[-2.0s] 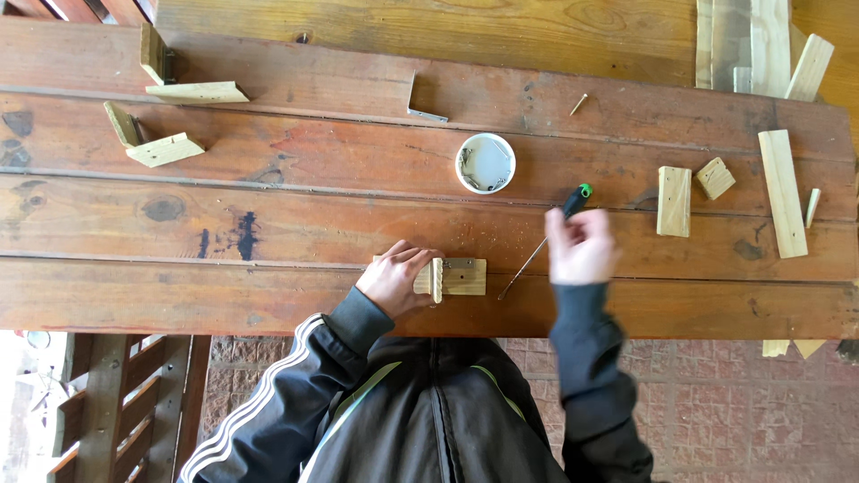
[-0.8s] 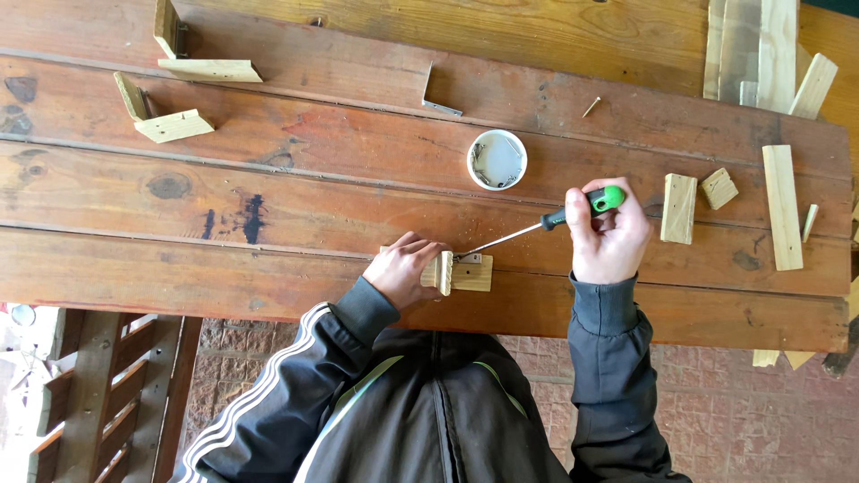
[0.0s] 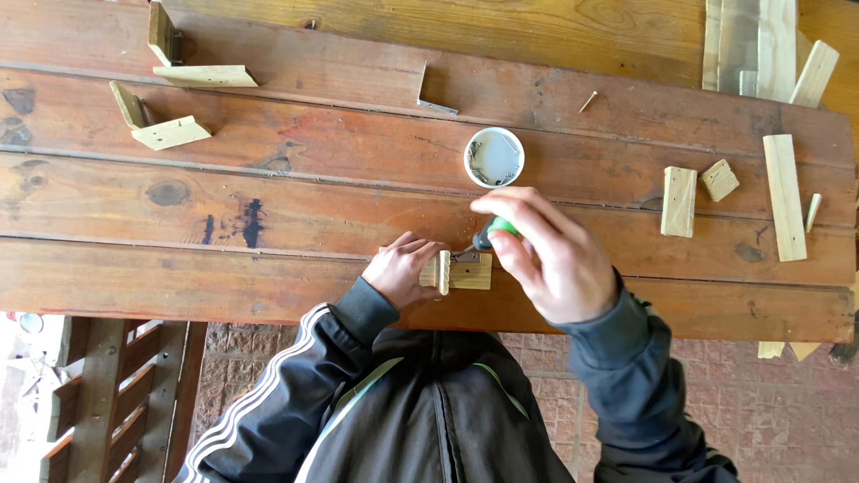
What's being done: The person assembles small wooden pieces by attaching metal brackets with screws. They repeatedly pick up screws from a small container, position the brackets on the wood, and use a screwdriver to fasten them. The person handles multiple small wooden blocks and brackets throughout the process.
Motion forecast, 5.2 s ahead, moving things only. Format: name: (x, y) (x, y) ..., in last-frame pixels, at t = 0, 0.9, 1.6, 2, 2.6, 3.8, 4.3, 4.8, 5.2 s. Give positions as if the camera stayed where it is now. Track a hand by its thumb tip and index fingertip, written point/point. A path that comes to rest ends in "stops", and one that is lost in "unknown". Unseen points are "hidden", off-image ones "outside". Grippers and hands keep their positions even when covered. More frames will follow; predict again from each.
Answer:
screwdriver with black and green handle: (483, 240) (477, 198) (551, 227) (516, 239) (528, 275) (606, 244) (645, 226) stops
right hand: (493, 231)/(473, 207) (489, 257)/(476, 223) (501, 263)/(484, 236) (492, 249)/(514, 219) (514, 234)/(555, 222) (561, 270)/(565, 253) (508, 288)/(501, 264) (626, 183)/(629, 173) (503, 176)/(504, 170)

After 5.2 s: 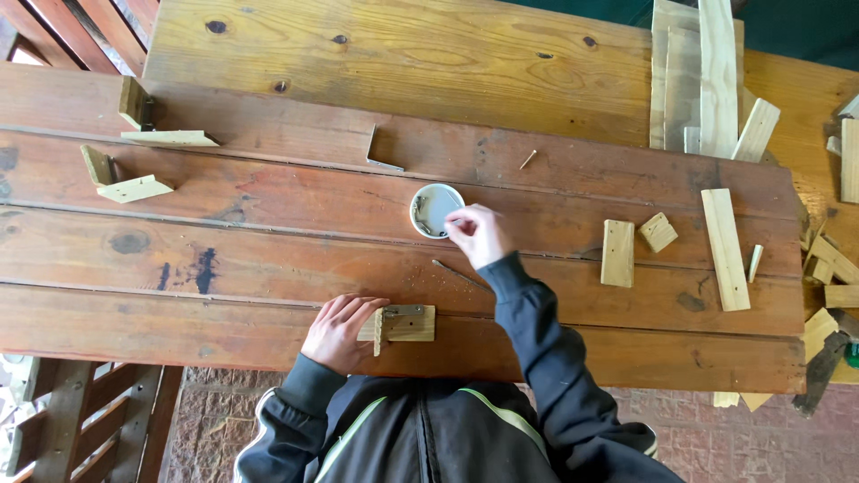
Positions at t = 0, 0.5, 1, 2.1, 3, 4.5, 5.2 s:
screwdriver with black and green handle: (463, 276) (463, 276) (463, 276) (463, 276) (463, 276) (463, 276) (468, 342)
small metal screw: hidden hidden (427, 287) (421, 312) stops
right hand: (445, 225)/(446, 220) (420, 206)/(426, 198) (425, 293)/(429, 284) (423, 316)/(420, 310) (423, 318)/(422, 300) (436, 320)/(442, 293) (555, 325)/(575, 316)

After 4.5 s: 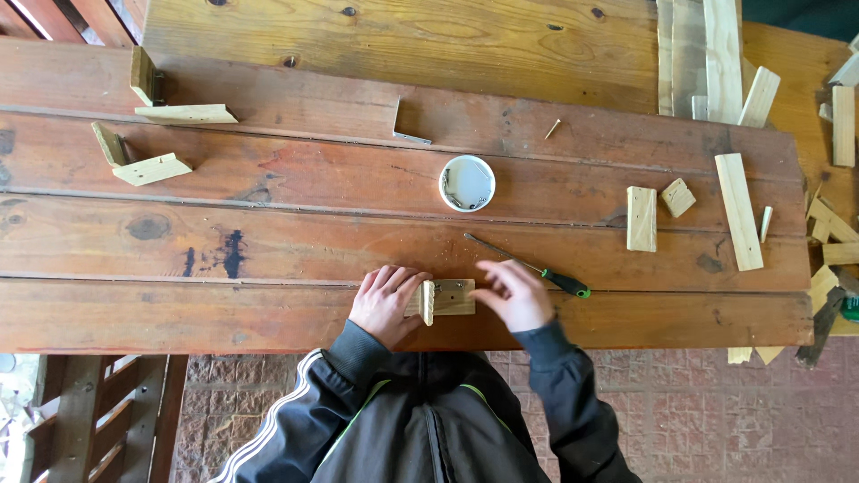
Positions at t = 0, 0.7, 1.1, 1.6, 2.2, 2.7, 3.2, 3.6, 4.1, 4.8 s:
screwdriver with black and green handle: (534, 267) (580, 290) (530, 282) (531, 278) (512, 279) (489, 278) (498, 259) (506, 276) (497, 275) (503, 280)
right hand: (473, 294)/(479, 266) (612, 285)/(630, 274) (546, 274)/(569, 263) (547, 272)/(568, 260) (515, 275)/(542, 259) (480, 285)/(493, 267) (477, 266)/(508, 236) (523, 287)/(536, 256) (514, 286)/(514, 253) (529, 298)/(522, 265)

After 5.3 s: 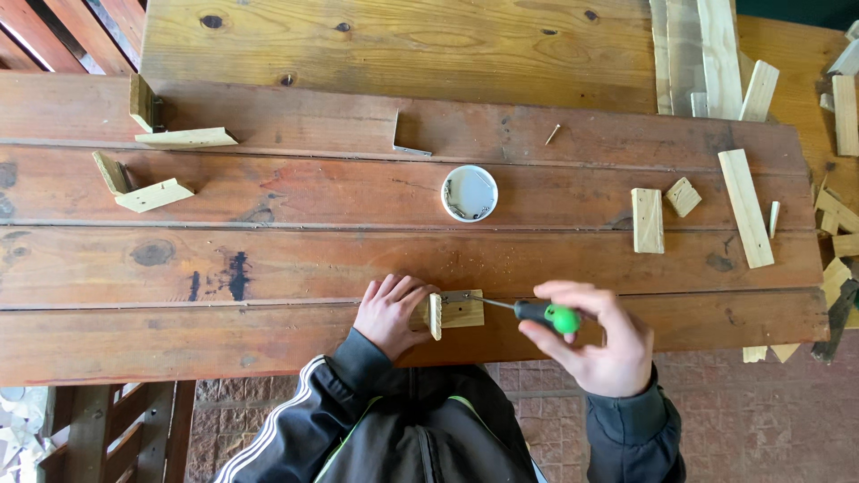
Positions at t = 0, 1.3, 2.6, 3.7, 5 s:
screwdriver with black and green handle: (521, 309) (518, 306) (510, 309) (519, 302) (600, 267)
left hand: (435, 330)/(434, 292) (429, 335)/(433, 292) (434, 333)/(434, 289) (431, 334)/(434, 291) (432, 336)/(428, 275)
right hand: (525, 331)/(557, 301) (529, 326)/(560, 300) (502, 322)/(537, 298) (557, 322)/(540, 298) (661, 282)/(657, 308)

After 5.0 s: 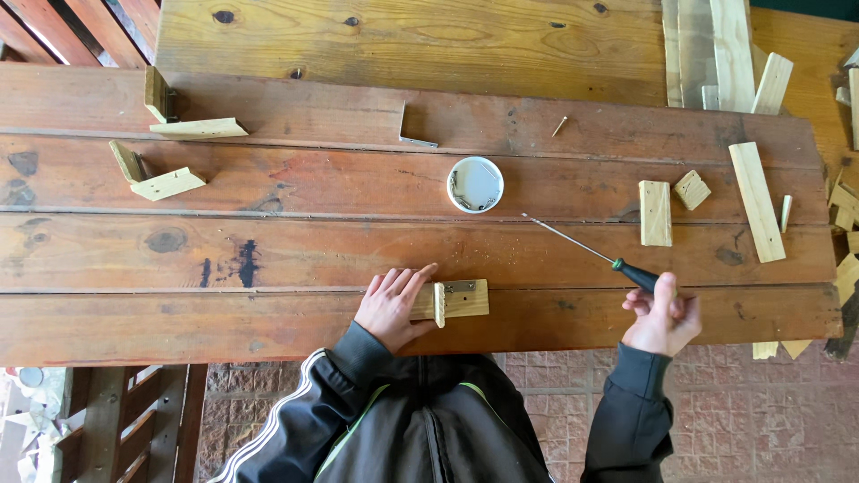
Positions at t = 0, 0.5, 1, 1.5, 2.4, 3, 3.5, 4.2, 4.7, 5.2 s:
screwdriver with black and green handle: (607, 259) (574, 260) (559, 255) stops
wooden pieces joined with a metal bracket: (448, 301) (447, 301) (384, 310) (250, 335) (142, 290) (149, 277) (135, 277) (143, 296) stops
small metal screw: (470, 286) (470, 286) (416, 280) (311, 287) (213, 250) hidden hidden hidden hidden hidden
left hand: (437, 326)/(434, 266) (430, 326)/(434, 282) (389, 337)/(370, 305) (296, 355)/(273, 328) (180, 283)/(189, 279) (166, 270)/(164, 280) (155, 266)/(129, 255) (404, 301)/(394, 296) (442, 292)/(436, 285) (459, 292)/(455, 282)
right hand: (668, 273)/(664, 300) (582, 293)/(600, 279) (428, 308)/(423, 293) (319, 298)/(313, 302) (227, 264)/(215, 263) (220, 273)/(217, 261) (228, 278)/(208, 252) (430, 295)/(425, 288) (484, 297)/(482, 293) (626, 233)/(666, 209)

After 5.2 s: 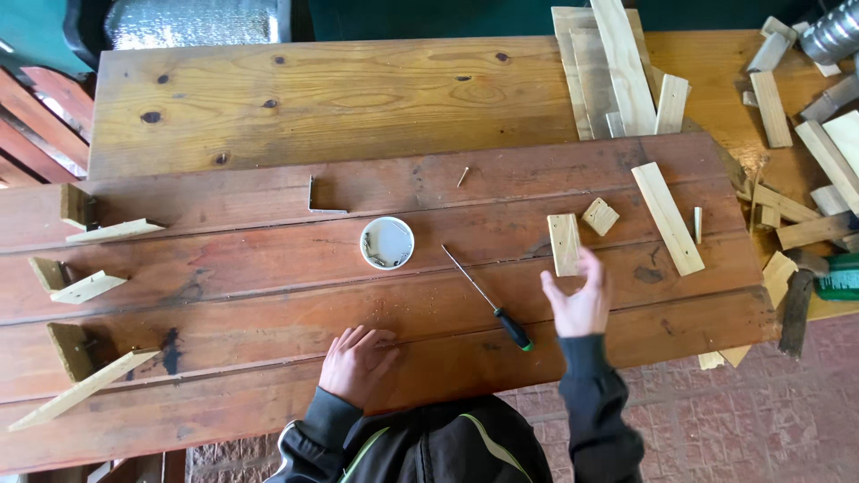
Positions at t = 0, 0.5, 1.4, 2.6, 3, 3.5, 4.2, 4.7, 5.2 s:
flat rectangular wooden block: (565, 244) (541, 253) (394, 341) stops
metal L-bracket: (318, 201) (318, 201) (318, 201) (296, 233) (349, 345) (357, 357) (385, 345) stops
left hand: (396, 351)/(392, 341) (391, 356)/(387, 347) (377, 362)/(371, 328) (309, 243)/(306, 225) (346, 323)/(347, 318) (351, 335)/(345, 323) (369, 344)/(369, 330) (375, 349)/(373, 340) (380, 361)/(375, 342)
right hand: (547, 276)/(580, 250) (541, 279)/(561, 256) (417, 354)/(407, 332) (428, 268)/(428, 262) (409, 257)/(419, 254) (412, 253)/(418, 252) (412, 289)/(411, 287) (404, 342)/(398, 337) (403, 343)/(397, 340)

